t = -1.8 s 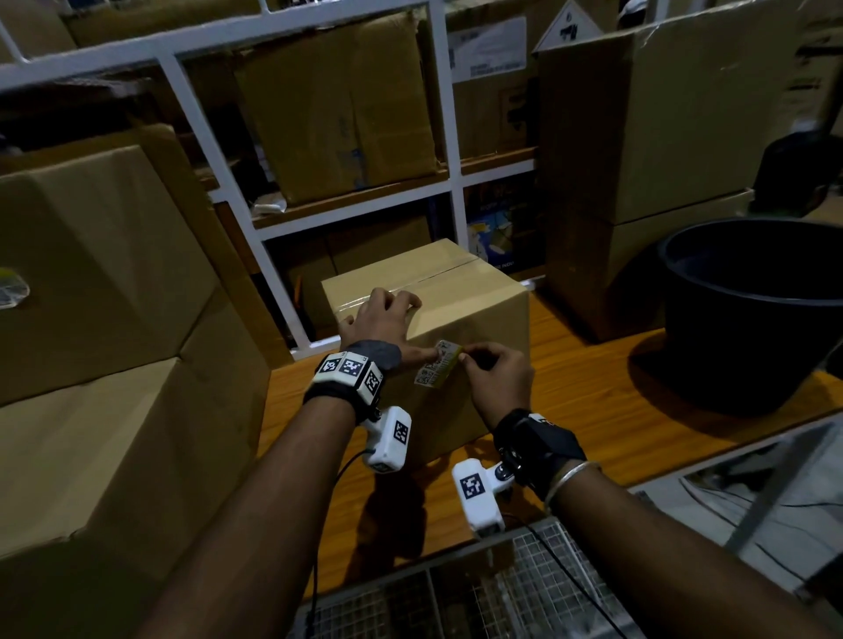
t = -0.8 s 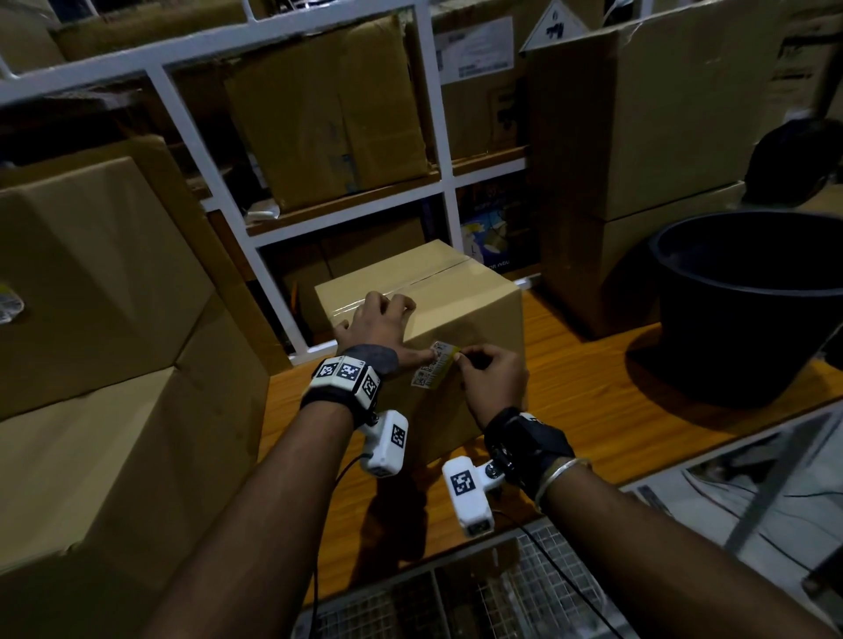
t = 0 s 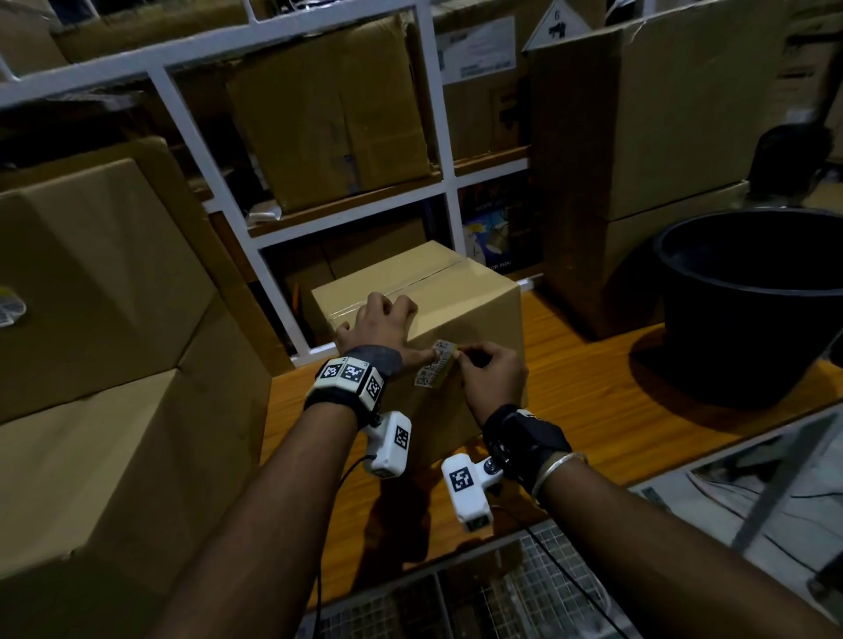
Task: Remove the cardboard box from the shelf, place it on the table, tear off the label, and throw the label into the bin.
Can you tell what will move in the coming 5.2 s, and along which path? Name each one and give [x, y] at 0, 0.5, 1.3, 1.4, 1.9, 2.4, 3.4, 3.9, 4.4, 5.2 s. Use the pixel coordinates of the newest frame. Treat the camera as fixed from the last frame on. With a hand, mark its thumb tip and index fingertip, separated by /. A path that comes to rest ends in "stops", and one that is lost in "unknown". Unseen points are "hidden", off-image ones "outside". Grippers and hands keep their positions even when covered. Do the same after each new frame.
white and yellow barcode label: [436, 364] [436, 362] [435, 362] [435, 362] [436, 362] [435, 362] [435, 362] [434, 361] [435, 375] [459, 363]
left hand: [437, 353]/[411, 308] [439, 351]/[411, 309] [439, 350]/[412, 311] [440, 350]/[411, 310] [439, 351]/[411, 311] [438, 350]/[411, 311] [431, 370]/[411, 312] [415, 385]/[413, 314] [417, 388]/[412, 312] [434, 344]/[421, 290]
right hand: [459, 350]/[460, 346] [458, 349]/[460, 346] [456, 348]/[456, 343] [456, 348]/[456, 343] [458, 349]/[460, 341] [455, 349]/[456, 346] [457, 352]/[456, 343] [450, 358]/[454, 353] [458, 369]/[457, 367] [482, 346]/[479, 345]

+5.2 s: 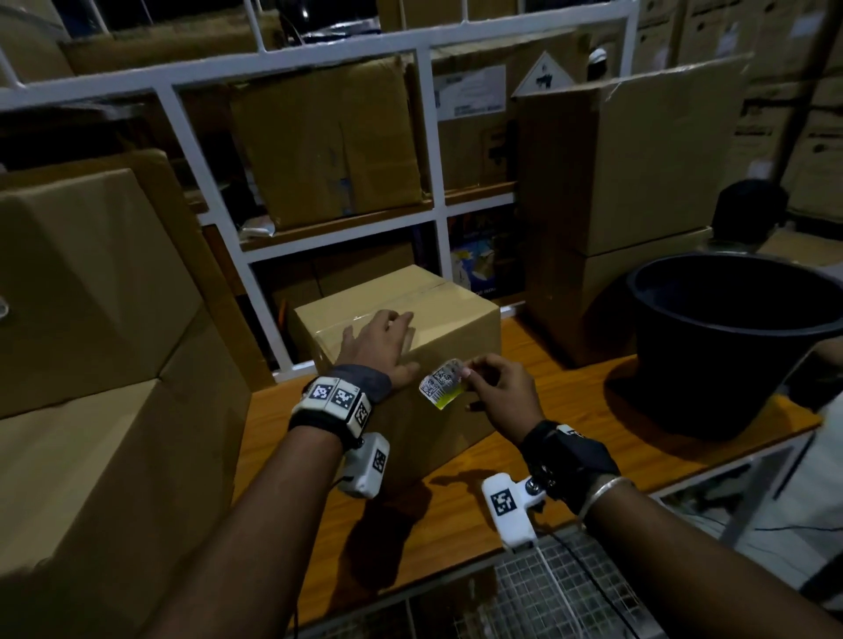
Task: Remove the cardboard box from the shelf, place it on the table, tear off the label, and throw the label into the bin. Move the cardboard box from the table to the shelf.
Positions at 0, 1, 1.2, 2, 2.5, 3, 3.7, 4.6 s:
white and yellow barcode label: [443, 383] [437, 342] [441, 338] [576, 285] [674, 286] hidden hidden hidden
left hand: [419, 365]/[409, 311] [419, 330]/[419, 329] [427, 328]/[425, 328] [574, 291]/[564, 298] [667, 294]/[651, 292] [661, 296]/[650, 296] [602, 289]/[592, 289] [423, 366]/[398, 323]
right hand: [465, 368]/[463, 367] [451, 336]/[469, 328] [456, 336]/[458, 329] [593, 274]/[584, 266] [681, 263]/[675, 266] [689, 286]/[672, 269] [641, 259]/[634, 260] [445, 357]/[446, 330]

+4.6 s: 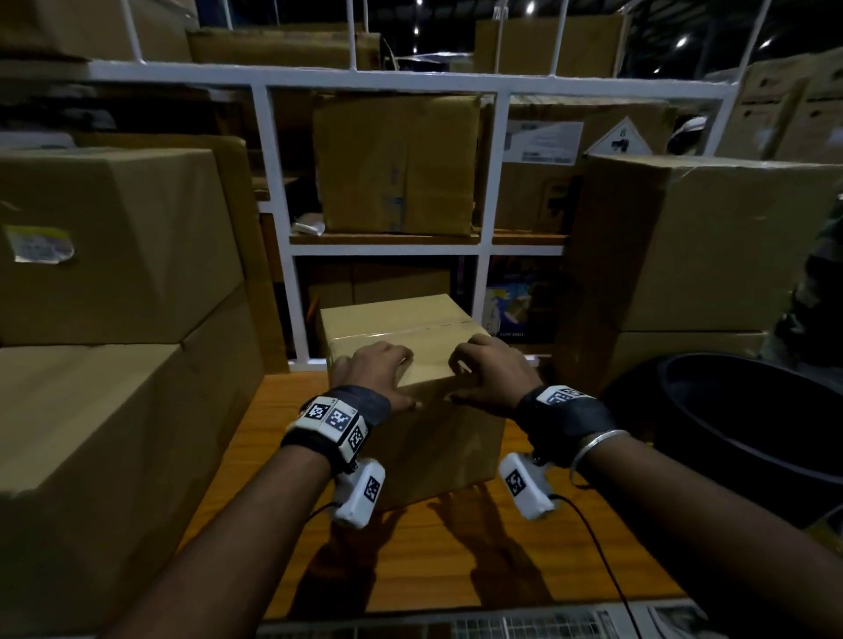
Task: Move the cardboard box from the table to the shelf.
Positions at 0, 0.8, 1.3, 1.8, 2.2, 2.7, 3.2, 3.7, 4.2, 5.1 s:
small cardboard box: [411, 389] [411, 387] [413, 387] [413, 389] [418, 389] [414, 390] [414, 390] [416, 388] [418, 390] [437, 404]
left hand: [422, 400]/[410, 351] [424, 408]/[410, 352] [426, 401]/[409, 350] [426, 405]/[408, 354] [413, 367]/[406, 352] [405, 368]/[403, 353] [408, 370]/[406, 355] [326, 358]/[356, 348] [303, 376]/[348, 353] [385, 381]/[388, 349]
right hand: [445, 398]/[454, 370] [441, 413]/[455, 369] [439, 378]/[455, 371] [442, 419]/[457, 370] [454, 416]/[450, 364] [456, 458]/[428, 416] [457, 467]/[427, 420] [391, 394]/[392, 363] [327, 402]/[361, 375] [481, 414]/[467, 372]

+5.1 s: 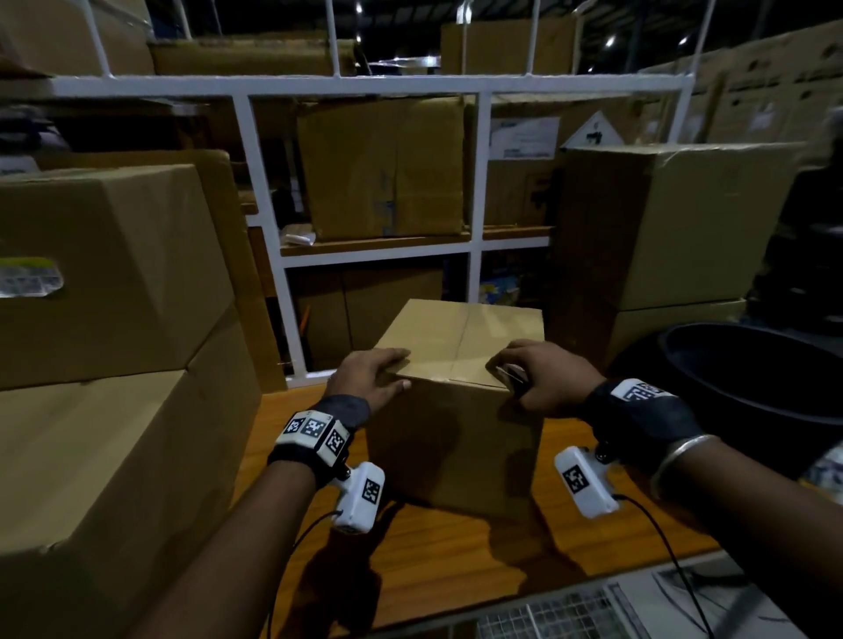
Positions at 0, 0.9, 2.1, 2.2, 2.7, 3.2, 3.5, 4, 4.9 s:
small cardboard box: [458, 399] [530, 357] [540, 338] [540, 338] [543, 337] [547, 337] [543, 339] [542, 338] [505, 341]
left hand: [410, 382]/[408, 350] [498, 356]/[479, 331] [498, 340]/[480, 318] [498, 339]/[480, 318] [501, 339]/[485, 317] [511, 339]/[490, 315] [513, 339]/[490, 315] [511, 340]/[489, 316] [408, 347]/[399, 340]
right hand: [512, 402]/[491, 363] [566, 337]/[562, 324] [571, 325]/[565, 320] [572, 325]/[567, 322] [575, 325]/[571, 322] [565, 316]/[569, 291] [563, 295]/[579, 283] [558, 300]/[575, 289] [437, 341]/[456, 348]

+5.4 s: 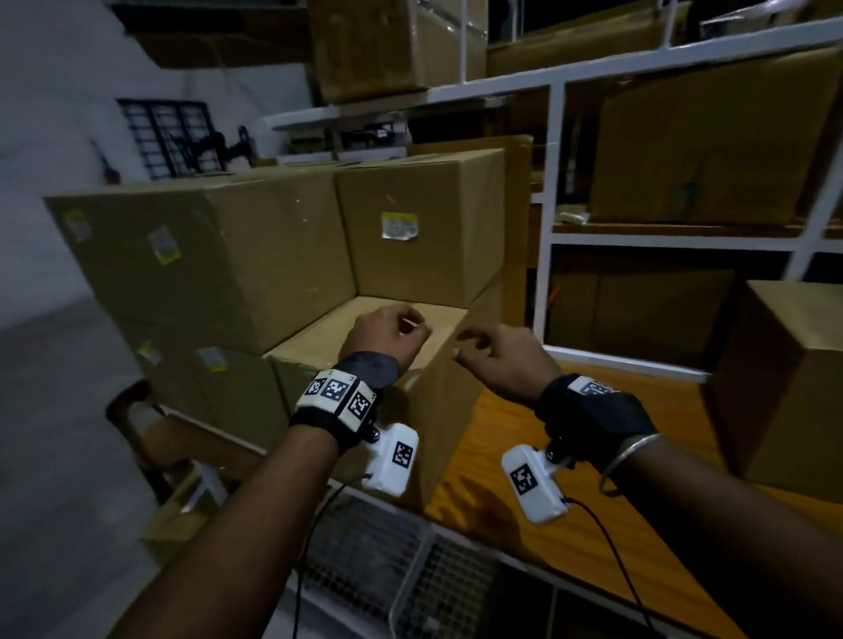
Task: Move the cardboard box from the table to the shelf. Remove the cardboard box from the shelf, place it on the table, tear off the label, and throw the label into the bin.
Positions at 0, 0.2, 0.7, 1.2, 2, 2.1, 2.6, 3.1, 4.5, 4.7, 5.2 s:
small cardboard box: [373, 395] [373, 395] [370, 388] [379, 398] [585, 436] [613, 439] [659, 435] [648, 430] stops
white barcode label: [326, 392] [326, 392] [326, 392] [326, 392] [326, 392] [326, 392] [326, 392] [326, 392] [649, 439] stops
left hand: [428, 323]/[421, 323] [360, 342]/[354, 335] [308, 358]/[293, 347] [328, 391]/[310, 360] [552, 448]/[507, 403] [583, 450]/[536, 402] [625, 465]/[581, 402] [622, 455]/[592, 396] [634, 455]/[649, 386] stops
right hand: [449, 347]/[456, 338] [400, 364]/[415, 344] [371, 395]/[394, 353] [394, 404]/[412, 363] [678, 460]/[668, 404] [715, 462]/[703, 406] [710, 465]/[707, 396] [679, 471]/[688, 402] [692, 446]/[699, 442] [686, 447]/[696, 439] [690, 441]/[694, 441]

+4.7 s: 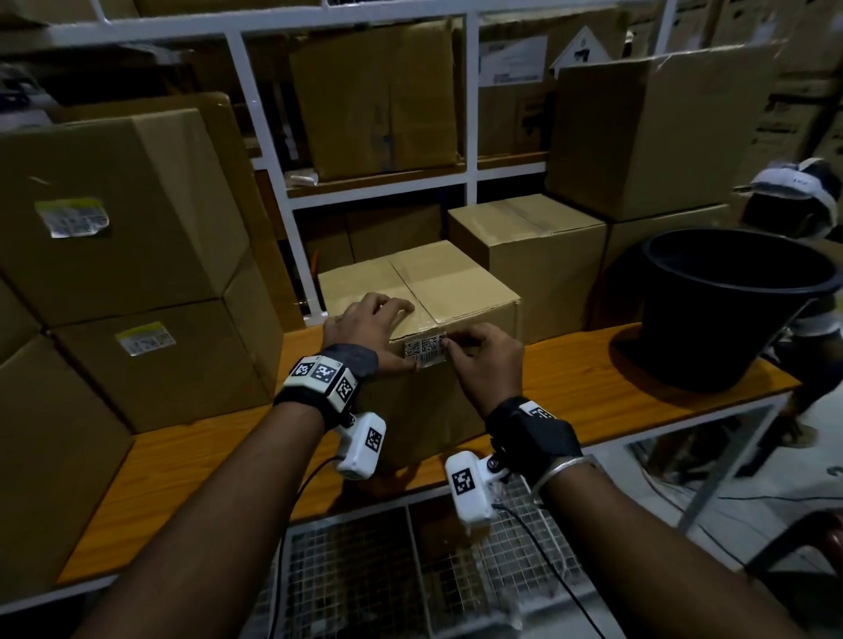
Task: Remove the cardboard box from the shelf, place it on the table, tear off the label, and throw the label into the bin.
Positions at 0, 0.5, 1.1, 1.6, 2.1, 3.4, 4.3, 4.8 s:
white barcode label: [425, 350] [424, 350] [422, 350] [417, 357] [415, 360] [446, 345] [457, 297] [479, 275]
left hand: [418, 365]/[410, 306] [416, 364]/[409, 306] [417, 364]/[409, 306] [411, 362]/[411, 303] [411, 360]/[411, 303] [408, 365]/[412, 303] [455, 303]/[440, 272] [470, 279]/[464, 257]
right hand: [446, 341]/[451, 332] [448, 335]/[450, 334] [441, 342]/[444, 341] [420, 366]/[411, 343] [417, 364]/[413, 354] [461, 343]/[447, 327] [466, 275]/[464, 261] [485, 261]/[490, 249]

